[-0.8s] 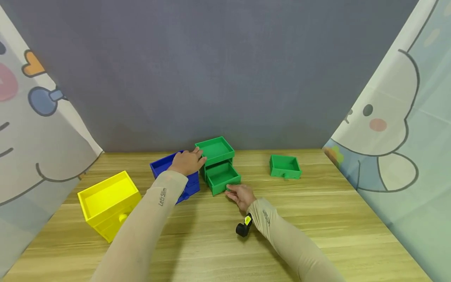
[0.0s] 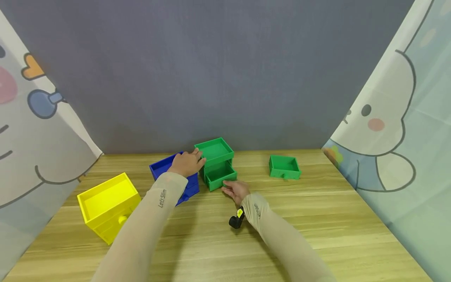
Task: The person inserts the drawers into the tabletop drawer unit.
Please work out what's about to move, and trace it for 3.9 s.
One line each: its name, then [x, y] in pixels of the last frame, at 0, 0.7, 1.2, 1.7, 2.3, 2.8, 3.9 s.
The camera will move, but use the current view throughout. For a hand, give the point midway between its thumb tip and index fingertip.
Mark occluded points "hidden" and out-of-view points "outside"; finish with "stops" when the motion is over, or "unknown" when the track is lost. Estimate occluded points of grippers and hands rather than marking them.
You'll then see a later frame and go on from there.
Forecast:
right hand: [222, 185] [222, 186] [221, 182] [220, 180] [219, 179] [229, 178] [282, 183]

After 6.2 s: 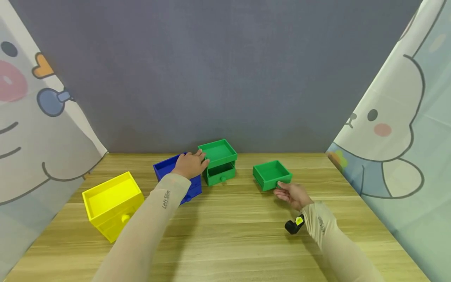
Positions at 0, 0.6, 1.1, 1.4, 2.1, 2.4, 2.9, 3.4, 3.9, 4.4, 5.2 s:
small green plastic drawer: [272, 175] [247, 176] [237, 177] [234, 177] [230, 177] [228, 177] [228, 176] [225, 173] [224, 171] [223, 170] [221, 168]
right hand: [278, 187] [253, 189] [243, 189] [239, 190] [232, 189] [231, 187] [229, 186] [225, 182] [223, 179] [224, 181] [221, 176]

